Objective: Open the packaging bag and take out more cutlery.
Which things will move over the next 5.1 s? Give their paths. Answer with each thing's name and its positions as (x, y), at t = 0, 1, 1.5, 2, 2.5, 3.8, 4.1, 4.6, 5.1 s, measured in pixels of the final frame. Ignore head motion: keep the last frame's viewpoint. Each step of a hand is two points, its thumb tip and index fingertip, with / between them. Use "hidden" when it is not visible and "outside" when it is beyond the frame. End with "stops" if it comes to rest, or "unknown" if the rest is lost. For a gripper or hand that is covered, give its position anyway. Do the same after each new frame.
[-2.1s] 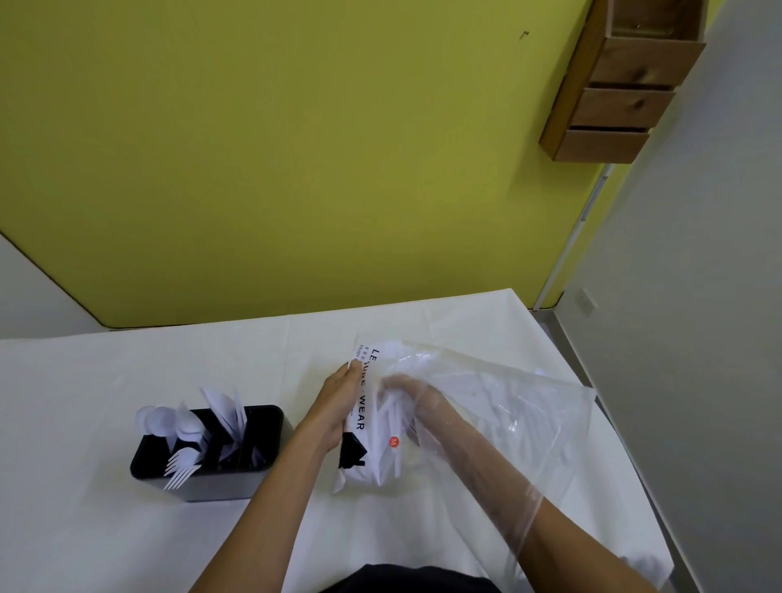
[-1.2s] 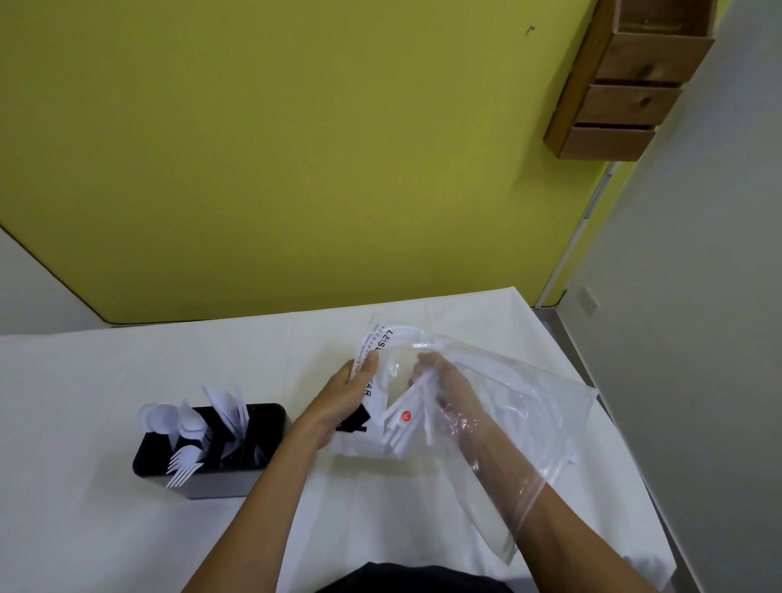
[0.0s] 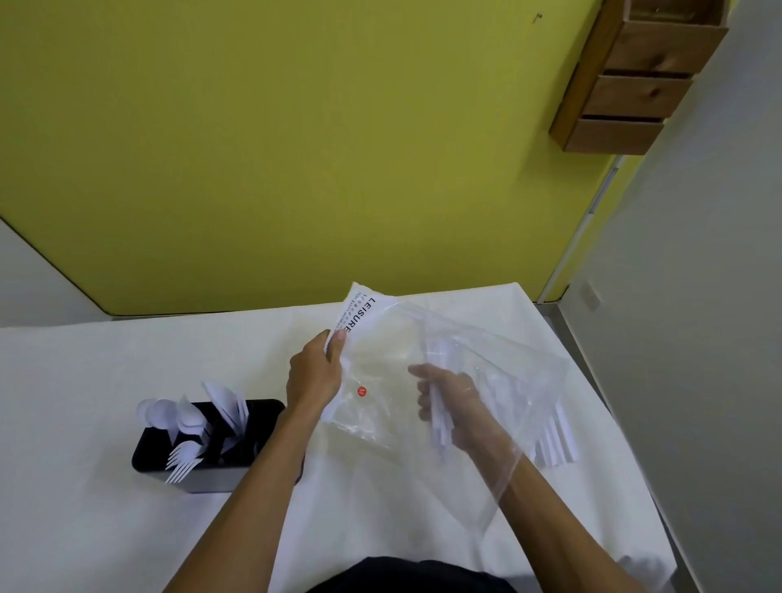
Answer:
clear plastic packaging bag: (442, 394) (351, 369) (326, 330) (315, 330) (331, 355) (298, 336) (288, 316) (338, 339) (219, 304)
bunch of mixed white plastic cutlery: (440, 391) (437, 438) (435, 448) stops
left hand: (337, 327)/(339, 345) (269, 287)/(278, 284) (225, 264)/(238, 258) (201, 267)/(218, 277) (228, 291)/(245, 296) (196, 272)/(221, 285) (162, 278)/(198, 284) (213, 304)/(240, 307) (6, 333)/(40, 324)
right hand: (408, 378)/(414, 379) (413, 413)/(438, 410) (414, 372)/(422, 370) (383, 328)/(387, 330) (375, 359)/(392, 375) (394, 383)/(403, 386) (403, 390)/(414, 371) (440, 328)/(409, 350) (281, 275)/(277, 268)

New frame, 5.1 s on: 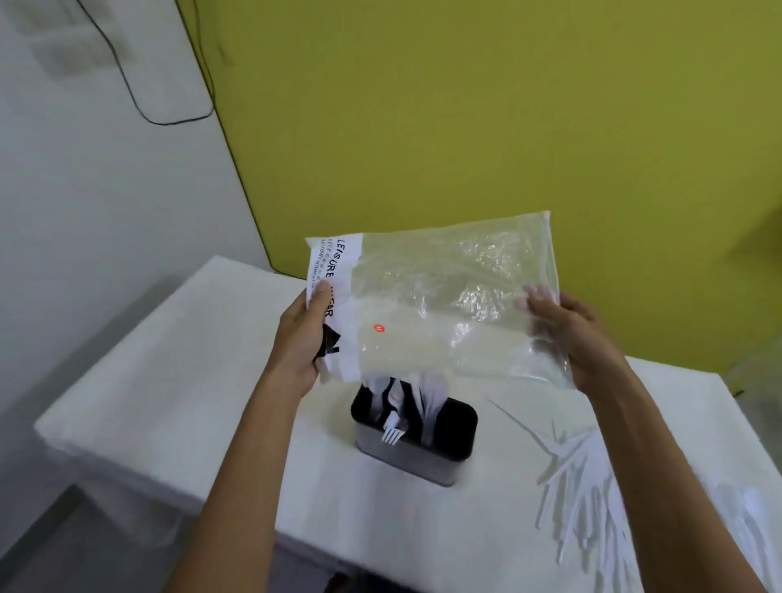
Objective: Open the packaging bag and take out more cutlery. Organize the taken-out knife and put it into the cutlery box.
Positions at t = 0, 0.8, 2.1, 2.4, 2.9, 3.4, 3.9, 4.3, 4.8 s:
clear plastic packaging bag: (437, 303) (255, 372) (256, 367) (256, 367) (256, 367) hidden hidden hidden hidden
bunch of mixed white plastic cutlery: (589, 495) (589, 495) (589, 495) (589, 495) (587, 472) (625, 491) (628, 485) (680, 494) outside
left hand: (325, 284)/(338, 283) (296, 410)/(296, 378) (514, 366)/(519, 353) (574, 430)/(576, 416) (529, 449)/(544, 436) (590, 471)/(595, 445) (561, 467)/(555, 432) (595, 494)/(588, 458) (632, 465)/(610, 439)
right hand: (527, 300)/(522, 292) (308, 332)/(314, 325) (529, 397)/(525, 388) (576, 464)/(577, 461) (581, 495)/(586, 498) (617, 508)/(635, 508) (648, 503)/(654, 493) (644, 511)/(658, 497) (637, 500)/(643, 497)

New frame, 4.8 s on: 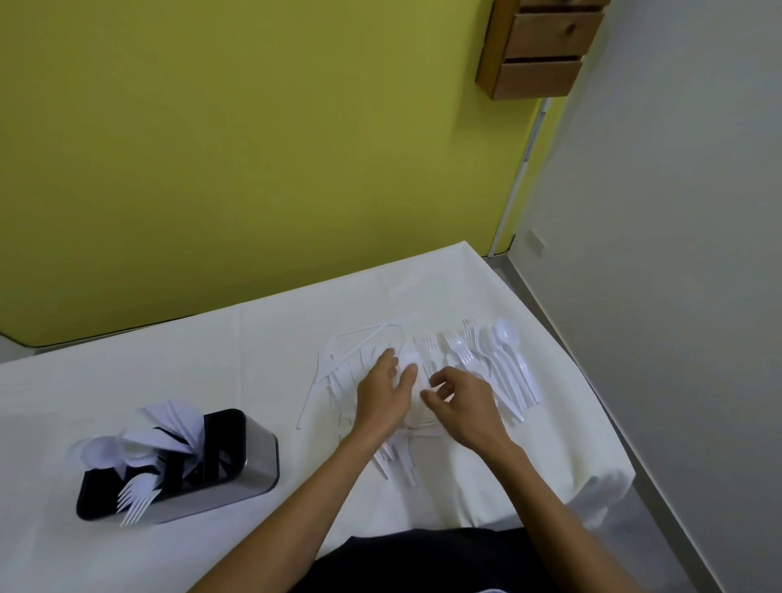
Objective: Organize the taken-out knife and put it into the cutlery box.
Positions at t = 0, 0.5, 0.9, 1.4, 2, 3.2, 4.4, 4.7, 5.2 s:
bunch of white plastic forks: hidden (380, 361) (406, 393) (364, 402) (368, 391) (379, 407) (385, 395) (377, 400) (379, 377)
left hand: (411, 365)/(395, 349) (389, 364)/(396, 355) (414, 417)/(417, 388) (375, 360)/(370, 360) (386, 366)/(387, 373) (378, 370)/(387, 372) (384, 353)/(385, 360) (367, 354)/(368, 359) (383, 326)/(386, 342)
right hand: (425, 390)/(432, 384) (431, 410)/(433, 406) (431, 423)/(435, 409) (445, 387)/(454, 386) (420, 403)/(430, 412) (400, 380)/(400, 397) (433, 383)/(433, 388) (445, 433)/(451, 419) (379, 392)/(389, 395)

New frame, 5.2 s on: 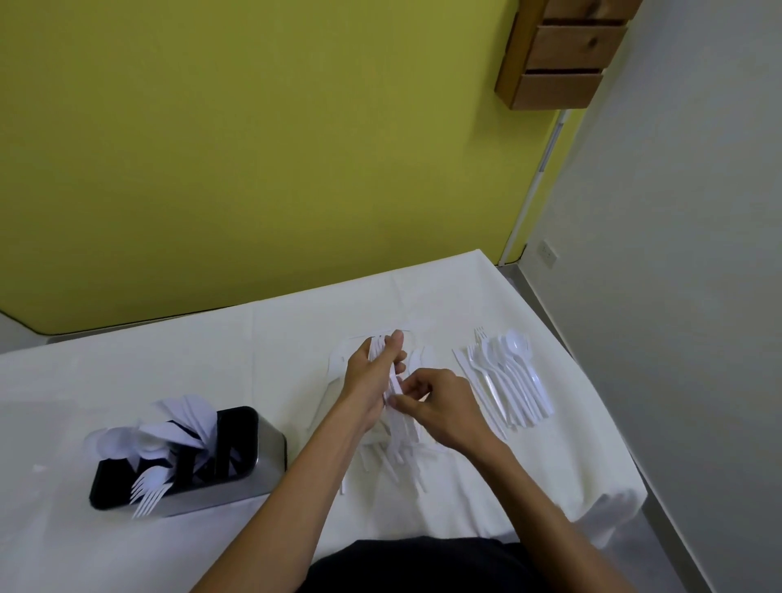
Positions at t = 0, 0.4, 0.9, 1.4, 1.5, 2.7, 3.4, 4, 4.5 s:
bunch of white plastic forks: (391, 381) (344, 369) (50, 474) (75, 456) (48, 458) (124, 454) (153, 450) (156, 431) (160, 444)
left hand: (396, 330)/(399, 347) (309, 306)/(324, 340) outside/(2, 437) (6, 397)/(43, 423) outside/(9, 420) (90, 421)/(104, 420) (162, 463)/(145, 425) (168, 442)/(133, 387) (234, 407)/(234, 366)
right hand: (390, 397)/(401, 400) (378, 350)/(344, 368) (220, 443)/(213, 404) (213, 442)/(206, 425) (217, 442)/(207, 426) (218, 436)/(208, 427) (218, 433)/(210, 428) (218, 432)/(212, 429) (272, 405)/(268, 388)

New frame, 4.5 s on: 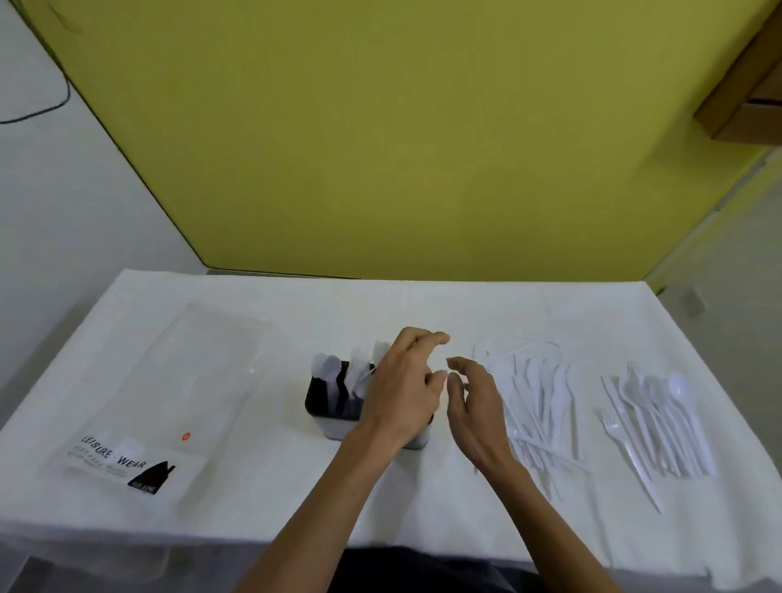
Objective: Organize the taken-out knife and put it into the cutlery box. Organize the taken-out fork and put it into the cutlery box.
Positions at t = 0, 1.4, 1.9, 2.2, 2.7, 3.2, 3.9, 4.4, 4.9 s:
small bunch of white plastic forks: hidden (580, 429) (570, 435) (573, 433) (568, 421) (564, 435) (565, 436) (559, 430) (563, 437)
white plastic spoon: hidden hidden (660, 418) (660, 418) (660, 418) (661, 416) (622, 419) (624, 447) (624, 447)
left hand: (440, 368)/(447, 334) (580, 404)/(589, 408) (578, 410)/(585, 412) (600, 386)/(588, 405) (582, 392)/(586, 396) (595, 398)/(592, 404) (601, 398)/(594, 407) (573, 396)/(573, 401) (580, 401)/(581, 404)
right hand: (454, 376)/(449, 360) (670, 454)/(675, 453) (659, 447)/(661, 450) (630, 444)/(633, 446) (635, 437)/(630, 429) (656, 421)/(658, 431) (640, 432)/(645, 441) (688, 436)/(701, 427) (684, 425)/(703, 425)

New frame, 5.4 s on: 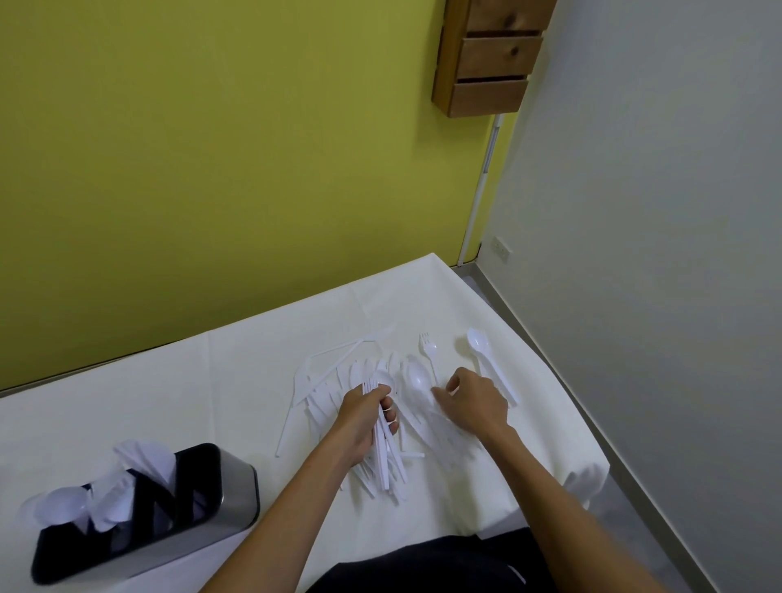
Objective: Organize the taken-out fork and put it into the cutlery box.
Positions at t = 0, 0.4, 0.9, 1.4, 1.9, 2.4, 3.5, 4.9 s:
small bunch of white plastic forks: (381, 437) (378, 434) (371, 426) (375, 416) (383, 403) (380, 412) (383, 420) (243, 412)
white plastic spoon: (490, 361) (490, 361) (490, 361) (490, 361) (483, 349) (436, 375) (430, 376) hidden
left hand: (388, 394)/(387, 397) (385, 390)/(384, 393) (381, 382)/(381, 385) (385, 370)/(385, 371) (386, 356)/(390, 360) (380, 371)/(386, 372) (386, 365)/(391, 369) (191, 378)/(209, 389)
right hand: (436, 386)/(454, 392) (440, 396)/(450, 399) (432, 374)/(441, 375) (423, 380)/(433, 378) (472, 357)/(484, 353) (441, 386)/(448, 392) (428, 377)/(441, 382) (281, 413)/(266, 415)

